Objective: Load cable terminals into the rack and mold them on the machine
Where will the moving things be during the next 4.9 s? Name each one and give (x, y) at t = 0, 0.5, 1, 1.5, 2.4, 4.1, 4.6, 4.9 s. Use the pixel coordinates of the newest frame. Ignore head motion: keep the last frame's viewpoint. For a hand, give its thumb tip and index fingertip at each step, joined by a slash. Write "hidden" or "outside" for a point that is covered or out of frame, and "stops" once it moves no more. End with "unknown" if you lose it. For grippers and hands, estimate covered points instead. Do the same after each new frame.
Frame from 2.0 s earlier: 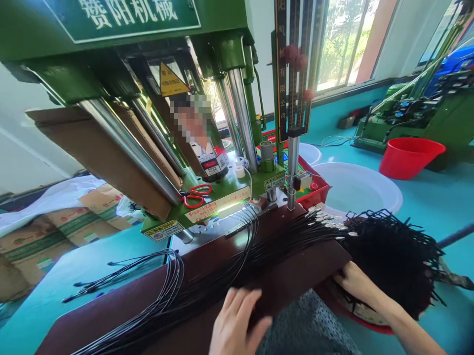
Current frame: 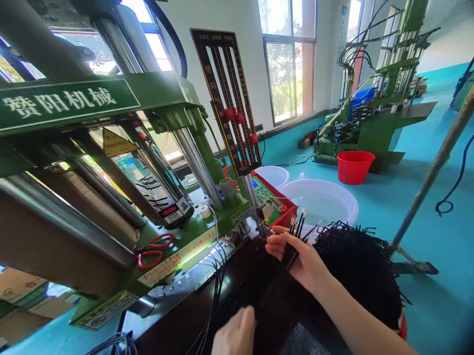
metal terminal rack: (207, 279) (207, 279) (207, 279) (207, 279) (207, 279) (271, 269) (260, 260) (265, 258)
bunch of black cables with terminals: (292, 250) (274, 300) (285, 264) (237, 244) (286, 282) (268, 294) stops
left hand: (251, 322)/(256, 322) (277, 313)/(284, 301) (298, 274)/(293, 265) (244, 238)/(250, 241) (290, 275)/(294, 270) (281, 290)/(277, 298) (276, 287)/(277, 294) unknown
right hand: (283, 238)/(273, 236) (262, 310)/(247, 317) (285, 228)/(278, 235) (301, 215)/(295, 225) (284, 259)/(268, 247) (278, 273)/(267, 276) (275, 278)/(269, 266) (279, 272)/(273, 262)

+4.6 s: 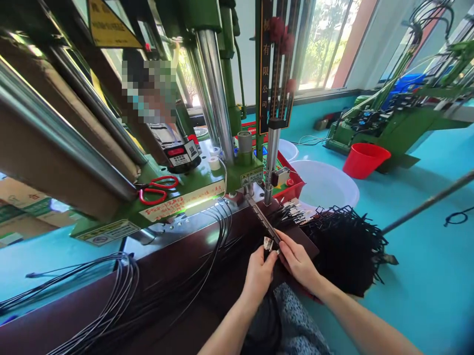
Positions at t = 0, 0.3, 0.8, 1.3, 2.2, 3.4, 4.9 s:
metal terminal rack: (265, 223) (270, 222) (260, 226) (265, 229) (265, 236) (263, 237) (269, 241)
right hand: (278, 242)/(272, 230) (283, 237)/(275, 227) (278, 244)/(271, 231) (281, 239)/(272, 231) (281, 244)/(272, 236) (279, 246)/(270, 237) (289, 247)/(280, 239)

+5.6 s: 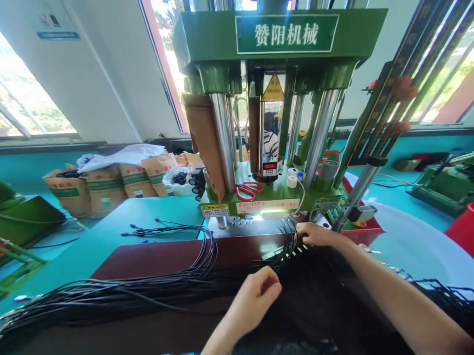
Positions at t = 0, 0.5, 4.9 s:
bunch of black cables with molded plugs: (287, 237) (288, 233) (283, 222)
left hand: (278, 285)/(277, 290) (276, 222)/(279, 224) (284, 208)/(286, 207)

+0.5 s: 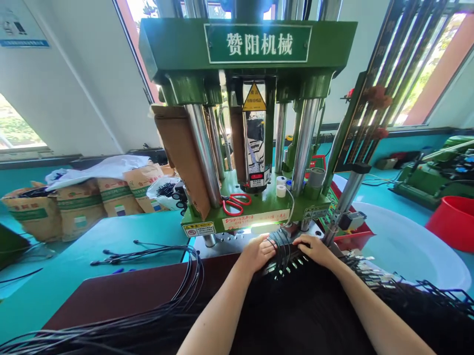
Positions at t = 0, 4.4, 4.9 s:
bunch of black cables with molded plugs: (280, 247) (273, 236) (234, 329)
left hand: (267, 235)/(270, 236) (274, 219)/(276, 218) (243, 309)/(249, 321)

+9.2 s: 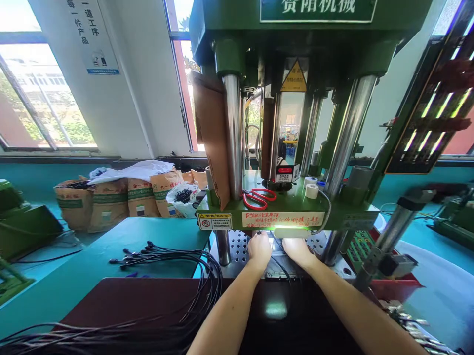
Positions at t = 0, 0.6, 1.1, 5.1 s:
bunch of black cables with terminals: (285, 268) (286, 269) (284, 269) (300, 296)
left hand: (264, 240)/(265, 237) (277, 238)/(274, 236) (274, 233)/(274, 234) unknown
right hand: (283, 237)/(281, 235) (281, 239)/(277, 238) (276, 235)/(271, 236) outside

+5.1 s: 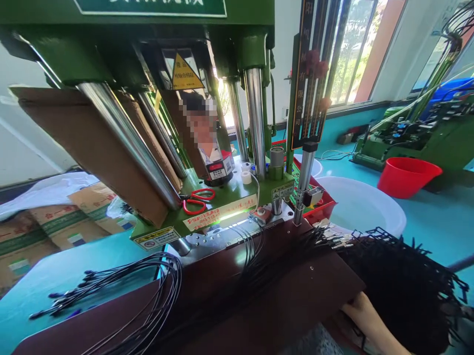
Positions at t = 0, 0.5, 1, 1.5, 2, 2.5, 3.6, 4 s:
bunch of black cables with terminals: hidden hidden hidden hidden (284, 266) (344, 271) (345, 251) (358, 258)
right hand: (335, 297)/(333, 288) (335, 296)/(338, 290) (342, 293)/(331, 280) (382, 309)/(366, 275) (311, 280)/(296, 269) (350, 256)/(331, 255) (374, 238)/(351, 237) (382, 242)/(363, 227)

